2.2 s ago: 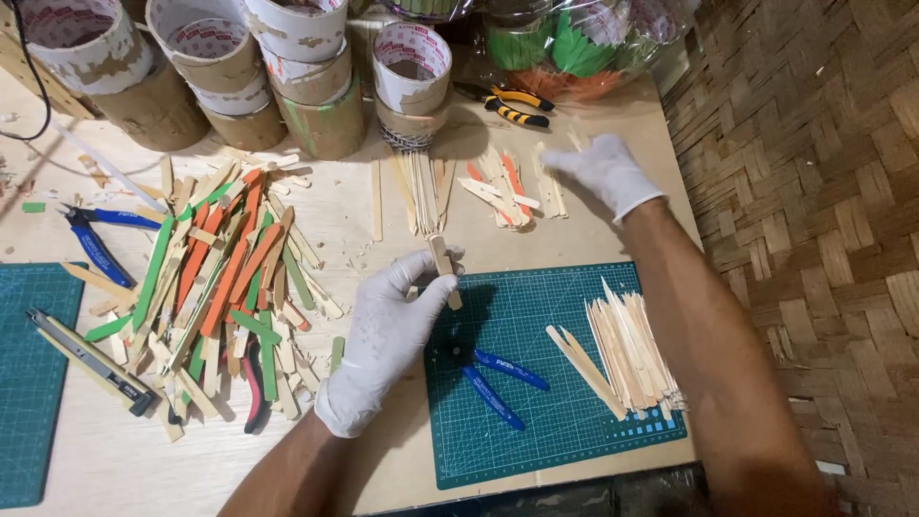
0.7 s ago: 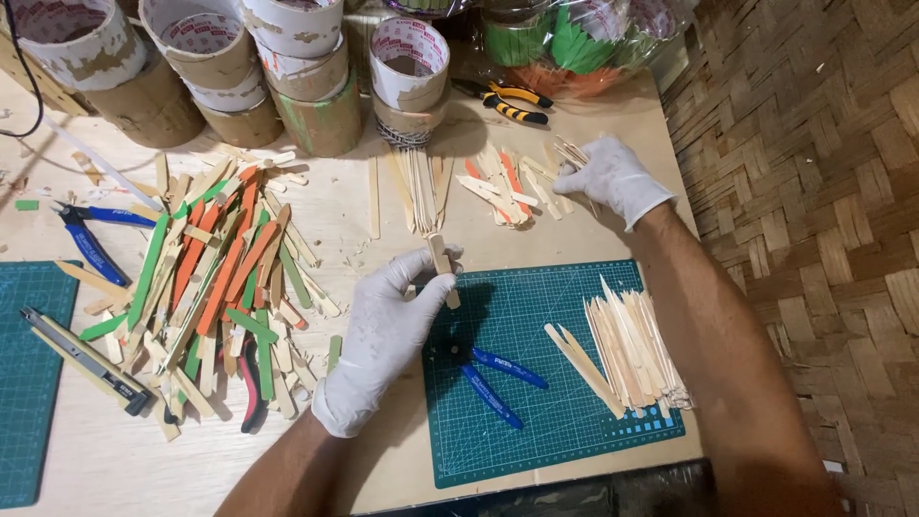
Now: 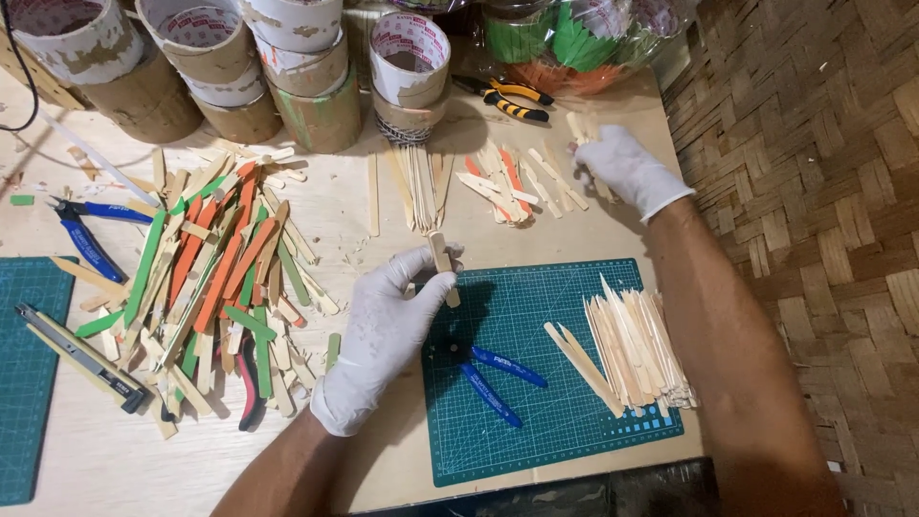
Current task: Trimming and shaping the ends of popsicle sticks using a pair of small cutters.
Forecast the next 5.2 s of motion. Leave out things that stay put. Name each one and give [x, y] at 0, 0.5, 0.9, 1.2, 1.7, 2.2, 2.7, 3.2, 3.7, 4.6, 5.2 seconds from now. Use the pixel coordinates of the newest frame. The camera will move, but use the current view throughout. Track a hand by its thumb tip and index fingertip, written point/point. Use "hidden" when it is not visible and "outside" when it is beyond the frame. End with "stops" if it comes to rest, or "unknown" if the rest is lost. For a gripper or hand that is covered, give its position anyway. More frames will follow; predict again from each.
plain wooden popsicle stick: [444, 269] [444, 269] [443, 268] [444, 267] [445, 263] [440, 269] [453, 290] [446, 285] [455, 285] [455, 281] [471, 360]
bunch of notched wooden sticks: [586, 155] [575, 148] [599, 141] [570, 166] [560, 169] [585, 145] [499, 252] [525, 256] [502, 249] [499, 255] [524, 240]
left hand: [457, 280]/[460, 262] [457, 281]/[460, 260] [457, 281]/[460, 261] [458, 279]/[461, 259] [458, 276]/[456, 257] [457, 275]/[439, 250] [468, 275]/[452, 282] [460, 280]/[447, 265] [459, 281]/[452, 270] [451, 285]/[449, 259] [437, 311]/[461, 291]
right hand: [572, 155]/[571, 159] [554, 170]/[566, 162] [592, 129]/[593, 140] [551, 179]/[567, 174] [546, 176]/[572, 165] [555, 147]/[564, 167] [444, 262]/[469, 259] [478, 246]/[483, 232] [459, 257]/[470, 253] [461, 258]/[473, 254] [489, 241]/[498, 245]

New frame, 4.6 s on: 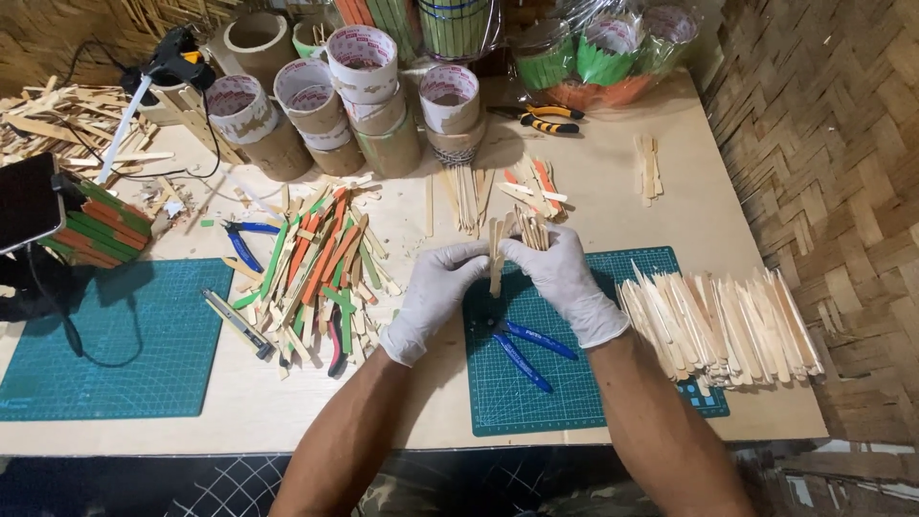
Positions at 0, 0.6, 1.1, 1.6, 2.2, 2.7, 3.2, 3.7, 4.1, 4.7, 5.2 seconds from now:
plain wooden popsicle stick: [495, 261] [514, 329] [510, 327] [495, 270] [507, 268] [497, 270] [504, 274] [485, 269] [469, 260] [467, 261] [475, 263]
bunch of notched wooden sticks: [533, 238] [556, 225] [579, 215] [571, 235] [552, 244] [548, 245] [551, 242] [537, 259] [528, 254] stops
left hand: [491, 264]/[491, 244] [484, 289]/[501, 269] [505, 311]/[530, 309] [504, 270]/[508, 257] [505, 277]/[509, 262] [505, 276]/[513, 264] [499, 271]/[514, 254] [502, 275]/[495, 261] [486, 262]/[477, 249] [484, 263]/[476, 254] [490, 267]/[483, 260]
right hand: [500, 242]/[510, 239] [524, 227]/[535, 232] [549, 219]/[559, 222] [544, 217]/[553, 215] [511, 237]/[528, 243] [509, 236]/[522, 242] [513, 233]/[524, 235] [521, 217]/[514, 239] [522, 244]/[512, 220] [543, 257]/[540, 231] [552, 198]/[522, 193]

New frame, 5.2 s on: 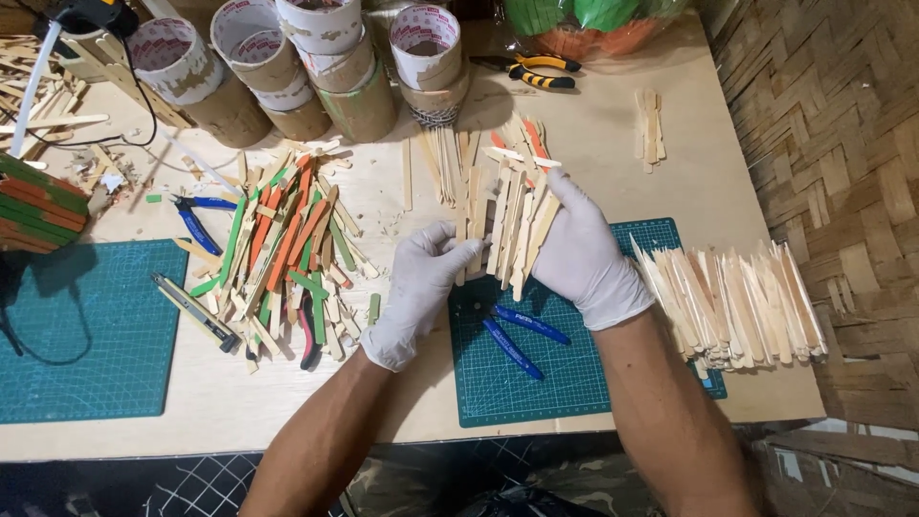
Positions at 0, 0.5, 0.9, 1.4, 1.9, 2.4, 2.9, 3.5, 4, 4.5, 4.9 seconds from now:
plain wooden popsicle stick: [461, 241] [461, 241] [465, 225] [469, 226] [464, 226] [454, 223] [450, 221] [456, 224] [463, 227] [459, 226] [448, 236]
left hand: [478, 245]/[471, 235] [483, 242]/[476, 235] [479, 241]/[479, 236] [481, 243]/[480, 232] [478, 247]/[477, 232] [474, 239]/[470, 225] [469, 234]/[465, 221] [479, 240]/[473, 226] [482, 246]/[477, 228] [476, 243]/[475, 227] [455, 234]/[463, 224]
right hand: [549, 164]/[514, 157] [590, 143]/[511, 151] [596, 141]/[515, 151] [584, 144]/[513, 152] [503, 218]/[504, 182] [507, 223]/[509, 188] [515, 220]/[517, 187] [521, 197]/[514, 196] [486, 218]/[502, 220] [496, 212]/[509, 213] [503, 208]/[514, 207]

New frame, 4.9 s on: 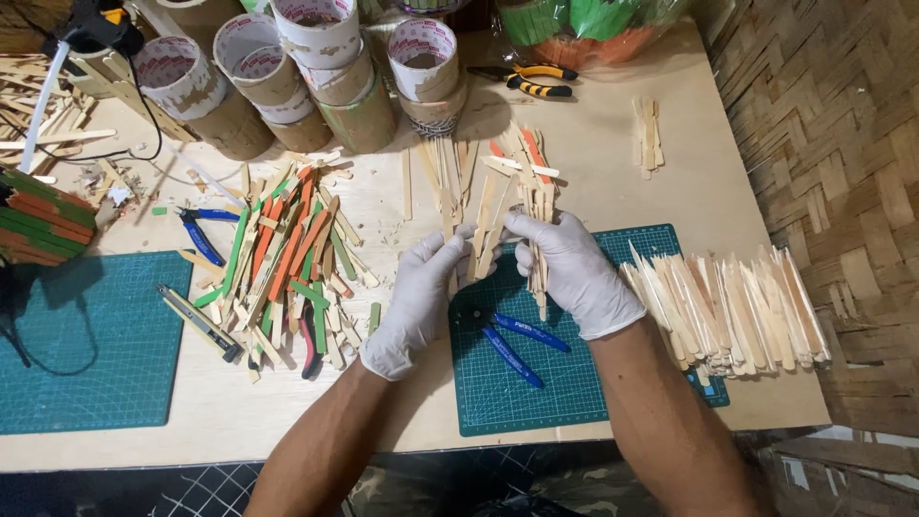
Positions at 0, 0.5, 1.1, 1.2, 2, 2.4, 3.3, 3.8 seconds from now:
plain wooden popsicle stick: [449, 244] [449, 247] [461, 249] [463, 247] [478, 245] [443, 229] [418, 224] [392, 206]
bunch of notched wooden sticks: [537, 241] [543, 237] [535, 241] [535, 239] [529, 227] [539, 235] [610, 127] [594, 147]
left hand: [457, 243]/[464, 233] [459, 244]/[471, 226] [468, 264]/[485, 226] [465, 248]/[487, 227] [474, 235]/[497, 243] [440, 212]/[458, 206] [416, 207]/[425, 198] [390, 193]/[403, 185]
right hand: [503, 216]/[515, 215] [520, 207]/[527, 206] [506, 207]/[514, 219] [500, 215]/[515, 227] [489, 231]/[490, 231] [493, 218]/[501, 226] [615, 131]/[626, 126] [572, 141]/[625, 119]

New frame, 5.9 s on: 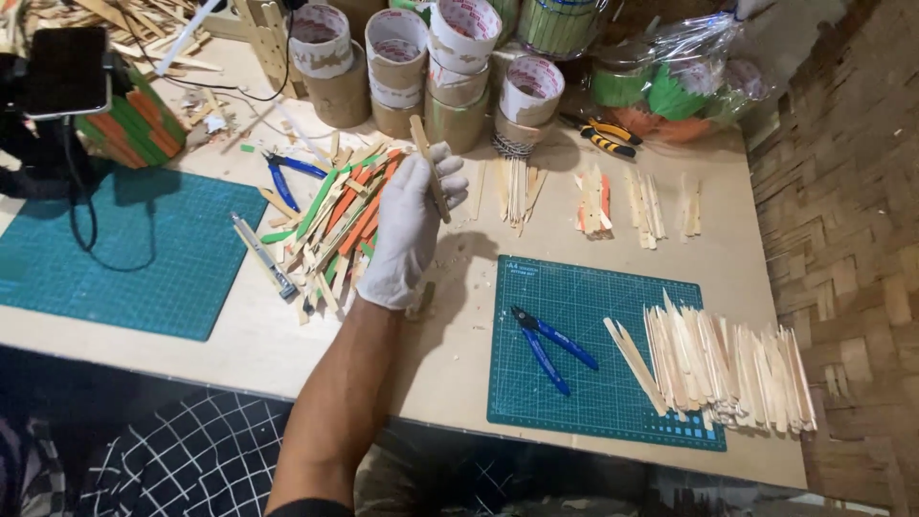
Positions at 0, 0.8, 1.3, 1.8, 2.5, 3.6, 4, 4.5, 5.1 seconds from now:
blue-handled small cutters: [547, 343] [547, 343] [547, 343] [547, 343] [547, 343] [547, 343] [547, 343] [547, 343] [529, 355]
plain wooden popsicle stick: [429, 169] [367, 342] [490, 386] [625, 392] [627, 388] [626, 392] [595, 372] [527, 305] [513, 274]
small stack of long wooden sticks: [517, 192] [517, 192] [517, 192] [517, 192] hidden [517, 194] [501, 206] stops
left hand: [419, 157]/[439, 149] [348, 340]/[366, 324] [490, 395]/[510, 365] [517, 209]/[464, 212] [499, 176]/[480, 177] [533, 205]/[510, 185] [586, 390]/[596, 344] [539, 295]/[542, 275] [530, 274]/[529, 253]

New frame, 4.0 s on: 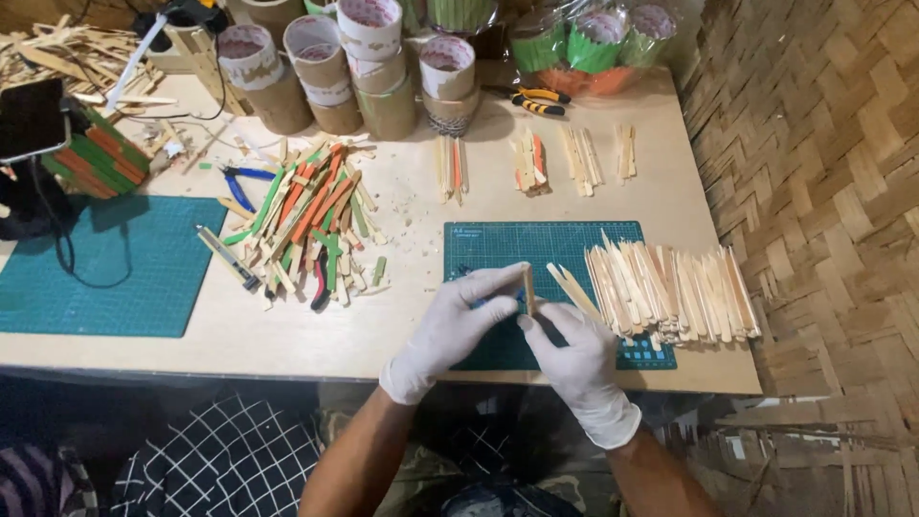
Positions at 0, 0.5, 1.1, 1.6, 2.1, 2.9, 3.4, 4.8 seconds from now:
blue-handled small cutters: [493, 295] [493, 295] [485, 299] [531, 259] [495, 216] [499, 216] [505, 211] [542, 208]
plain wooden popsicle stick: [528, 292] [461, 244] [454, 223] [458, 230] [459, 224] [468, 227] [470, 231] [471, 209]
left hand: [520, 308]/[525, 266] [468, 232]/[471, 215] [469, 221]/[466, 203] [470, 230]/[468, 214] [469, 238]/[466, 224] [468, 255]/[470, 228] [473, 253]/[473, 239] [466, 235]/[447, 181]
right hand: [518, 315]/[529, 311] [496, 288]/[501, 270] [485, 328]/[502, 287] [548, 258]/[509, 250] [462, 225]/[468, 211] [468, 219]/[474, 213] [477, 217]/[481, 210] [506, 217]/[513, 222]

